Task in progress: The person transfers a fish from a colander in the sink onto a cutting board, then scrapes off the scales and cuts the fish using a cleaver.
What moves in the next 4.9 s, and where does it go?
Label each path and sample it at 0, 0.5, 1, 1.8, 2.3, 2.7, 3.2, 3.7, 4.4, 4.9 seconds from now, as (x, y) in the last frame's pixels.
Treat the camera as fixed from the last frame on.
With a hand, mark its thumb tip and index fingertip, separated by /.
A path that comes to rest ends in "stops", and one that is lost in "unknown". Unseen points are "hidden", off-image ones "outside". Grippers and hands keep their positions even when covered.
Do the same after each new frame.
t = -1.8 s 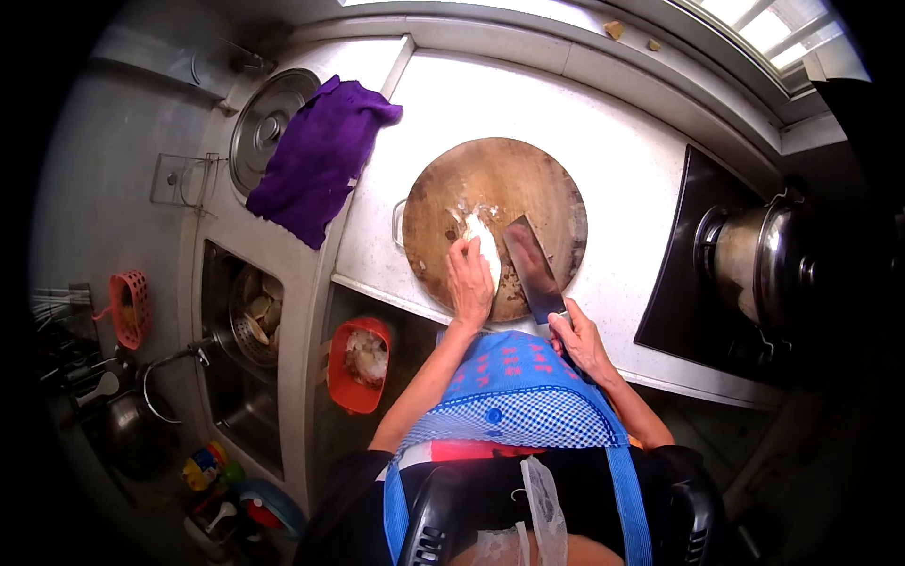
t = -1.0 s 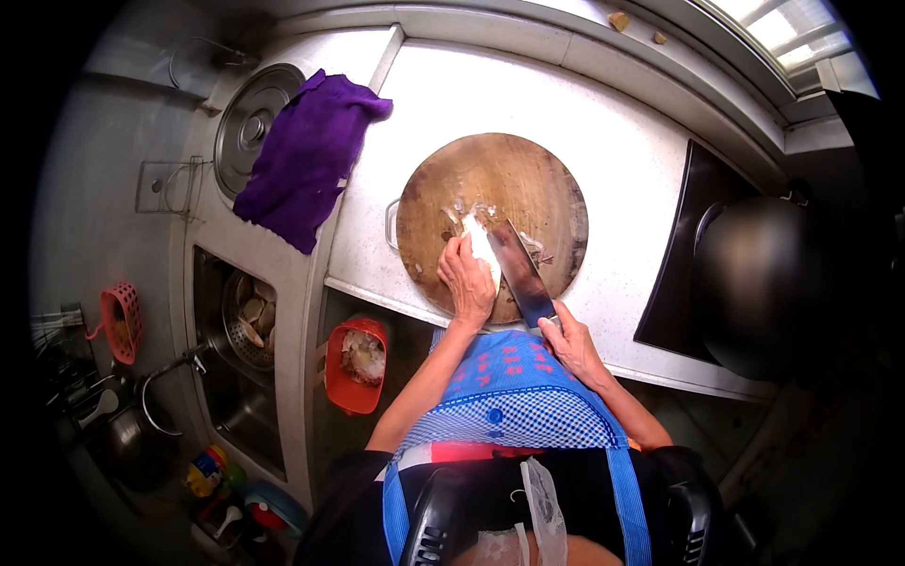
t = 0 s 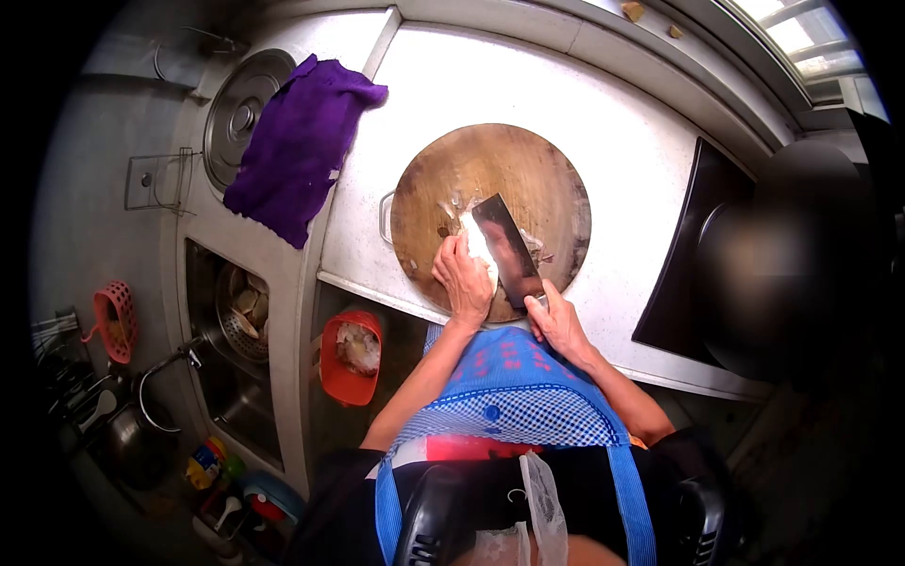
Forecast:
steel cleaver: (511, 256) (508, 253) (515, 263) (538, 304) (536, 313) (534, 320) (526, 317) (525, 315) (504, 307) (549, 318)
silvery fish: (478, 248) (476, 245) (476, 249) (482, 249) (483, 246) (484, 248) (484, 254) (486, 254) (479, 254) (490, 274)
left hand: (478, 261)/(462, 233) (476, 261)/(460, 233) (477, 262)/(461, 235) (477, 261)/(464, 235) (478, 261)/(467, 234) (481, 263)/(469, 236) (483, 288)/(474, 253) (490, 292)/(480, 253) (477, 283)/(473, 236) (500, 293)/(479, 240)
right hand: (524, 294)/(527, 292) (521, 287)/(520, 285) (535, 300)/(532, 299) (558, 334)/(547, 329) (553, 348)/(544, 339) (548, 360)/(547, 354) (542, 351)/(532, 344) (536, 351)/(534, 345) (517, 355)/(529, 337) (543, 363)/(547, 359)

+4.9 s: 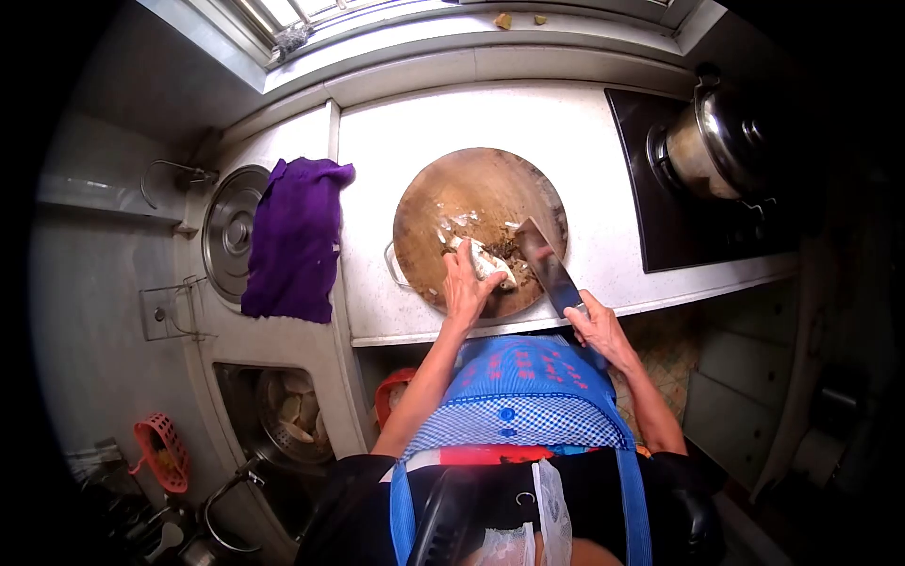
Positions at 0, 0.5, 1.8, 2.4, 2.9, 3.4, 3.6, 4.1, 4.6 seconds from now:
silvery fish: (488, 263) (494, 266) (508, 265) (508, 265) stops
left hand: (504, 275)/(466, 240) (510, 282)/(474, 250) (523, 276)/(484, 257) (524, 280)/(487, 258) (524, 280)/(489, 254) (528, 279)/(490, 251) stops
right hand: (566, 310)/(569, 308) (577, 287)/(578, 292) (572, 302)/(571, 290) (587, 292)/(594, 286) (576, 300)/(573, 284) (577, 305)/(580, 292) (588, 296)/(590, 286) (591, 293)/(596, 283) (595, 302)/(596, 290)

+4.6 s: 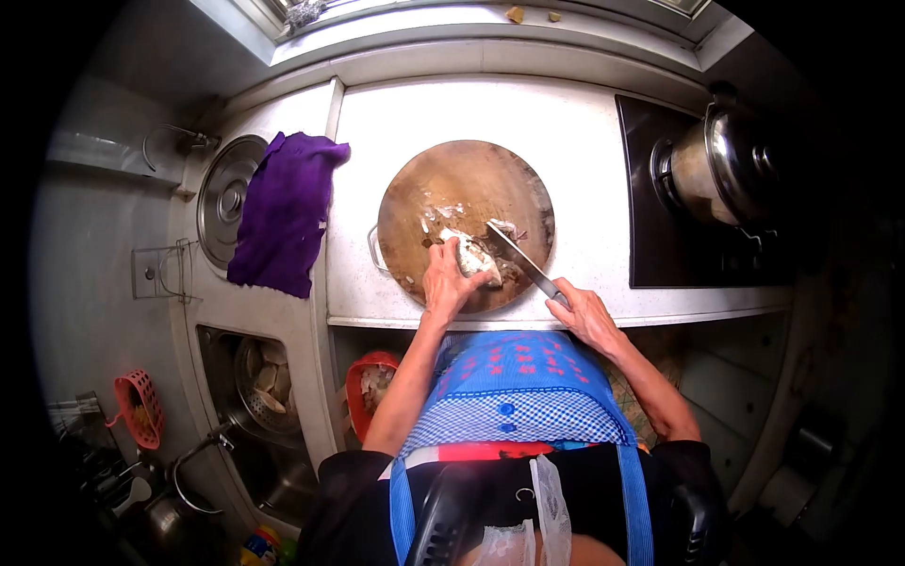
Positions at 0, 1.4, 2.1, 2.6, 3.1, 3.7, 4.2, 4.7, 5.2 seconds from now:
steel cleaver: (526, 265) (527, 270) (499, 286) (493, 290) (518, 261) (508, 269) (475, 288) (465, 283) (460, 284)
silvery fish: (475, 258) (482, 261) (467, 276) (475, 269) (475, 269) (457, 266) stops
left hand: (489, 277)/(456, 240) (473, 277)/(486, 254) (463, 267)/(460, 269) (462, 265)/(469, 268) (472, 275)/(462, 255) (465, 294)/(468, 280) (463, 287)/(450, 262) (460, 286)/(450, 261) (457, 281)/(448, 262)
right hand: (551, 307)/(556, 294) (549, 311)/(554, 302) (521, 322)/(524, 300) (526, 332)/(524, 303) (531, 307)/(536, 293) (525, 314)/(530, 298) (508, 333)/(508, 307) (496, 334)/(493, 305) (491, 339)/(485, 306)

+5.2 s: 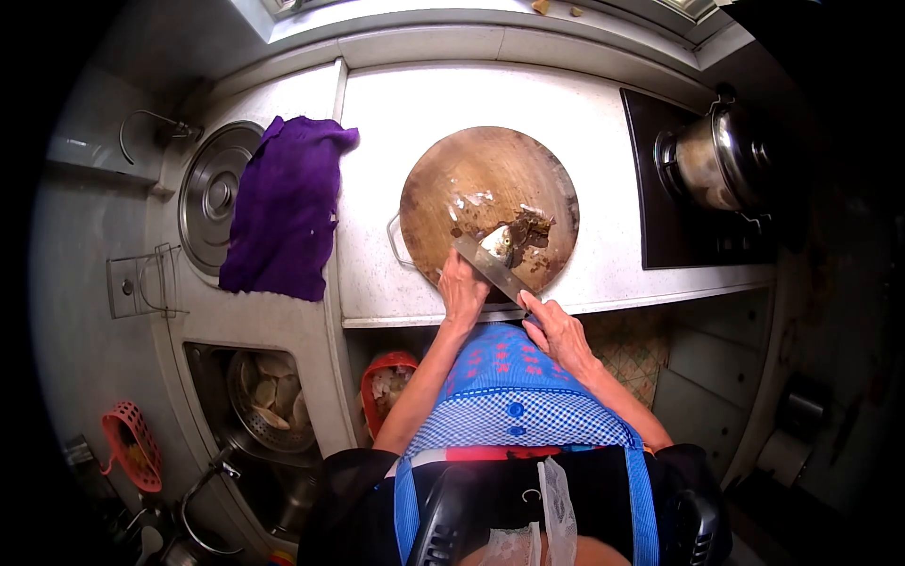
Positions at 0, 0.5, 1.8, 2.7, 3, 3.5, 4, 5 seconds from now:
steel cleaver: (495, 272) (492, 272) (488, 267) (486, 255) (484, 256) (487, 243) (493, 251) (481, 239)
silvery fish: (492, 249) (491, 249) (489, 243) (486, 259) (481, 261) (486, 256) (484, 265) (485, 265)
left hand: (487, 269)/(478, 249) (480, 271)/(476, 258) (477, 263)/(468, 262) (491, 271)/(477, 267) stops
right hand: (529, 326)/(525, 293) (530, 325)/(523, 292) (527, 306)/(516, 277) (531, 285)/(527, 263) (534, 277)/(532, 257) (530, 267)/(532, 251) (536, 281)/(536, 261) (520, 273)/(525, 257)

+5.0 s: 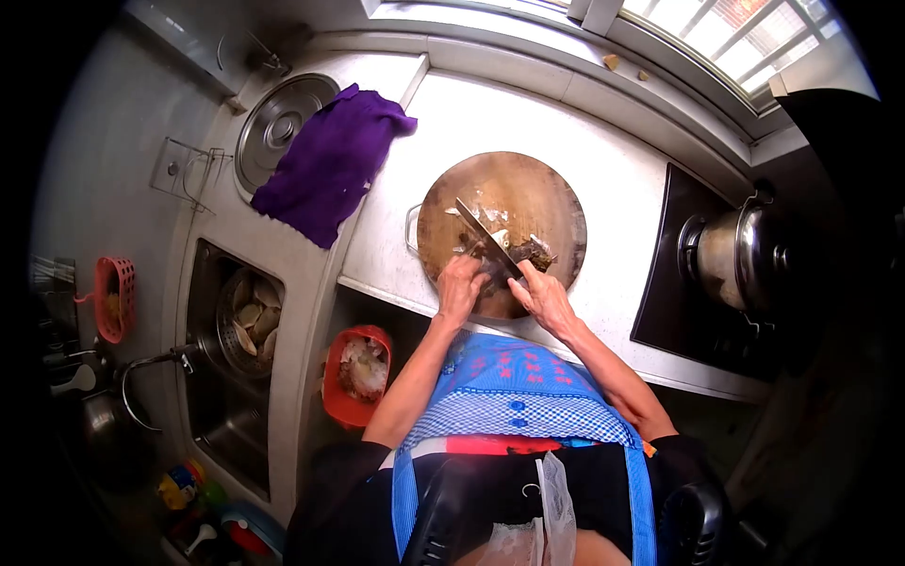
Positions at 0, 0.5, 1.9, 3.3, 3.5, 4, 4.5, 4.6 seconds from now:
steel cleaver: (489, 243) (477, 243) (541, 278) (552, 303) (539, 299) (556, 283) (563, 291) (550, 297)
silvery fish: (485, 269) (485, 268) (490, 274) (497, 282) stops
left hand: (487, 275)/(479, 268) (486, 277)/(482, 266) (481, 279)/(490, 274) (492, 294)/(493, 276) (494, 292)/(494, 276) stops
right hand: (512, 283)/(521, 272) (500, 278)/(512, 267) (577, 312)/(581, 306) (576, 337)/(579, 332) (567, 332)/(572, 327) (576, 330)/(580, 327) stops

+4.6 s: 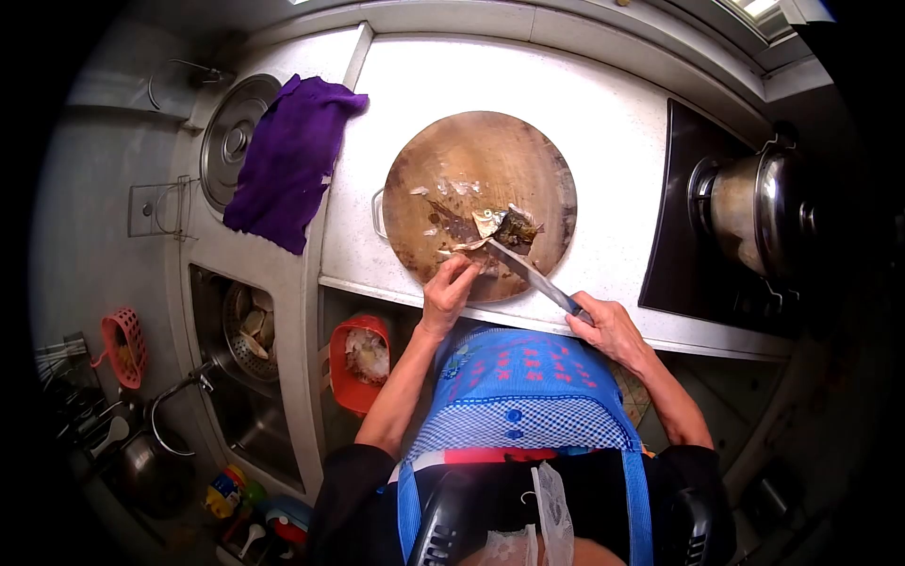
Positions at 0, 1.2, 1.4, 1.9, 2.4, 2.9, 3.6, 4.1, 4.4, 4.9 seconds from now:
steel cleaver: (536, 279) (540, 260) (534, 273) (534, 277) (527, 264) (515, 275) (536, 278) (534, 272) (538, 271) (522, 260)
silvery fish: (478, 265) (476, 268) (479, 267) (483, 268) (468, 261) (458, 252) (471, 267) (478, 259) (477, 264) (404, 287)
left hand: (470, 276)/(475, 267) (474, 278)/(470, 263) (475, 277)/(473, 264) (478, 278)/(478, 270) (468, 268)/(466, 259) (462, 257)/(450, 246) (471, 261)/(476, 252) (470, 253)/(481, 244) (474, 260)/(482, 249) (376, 291)/(385, 268)
right hand: (571, 316)/(578, 311) (573, 305)/(581, 301) (571, 311)/(578, 305) (578, 311)/(584, 300) (563, 308)/(563, 297) (549, 316)/(552, 304) (590, 303)/(586, 288) (597, 289)/(600, 276) (597, 297)/(595, 282) (564, 291)/(565, 288)

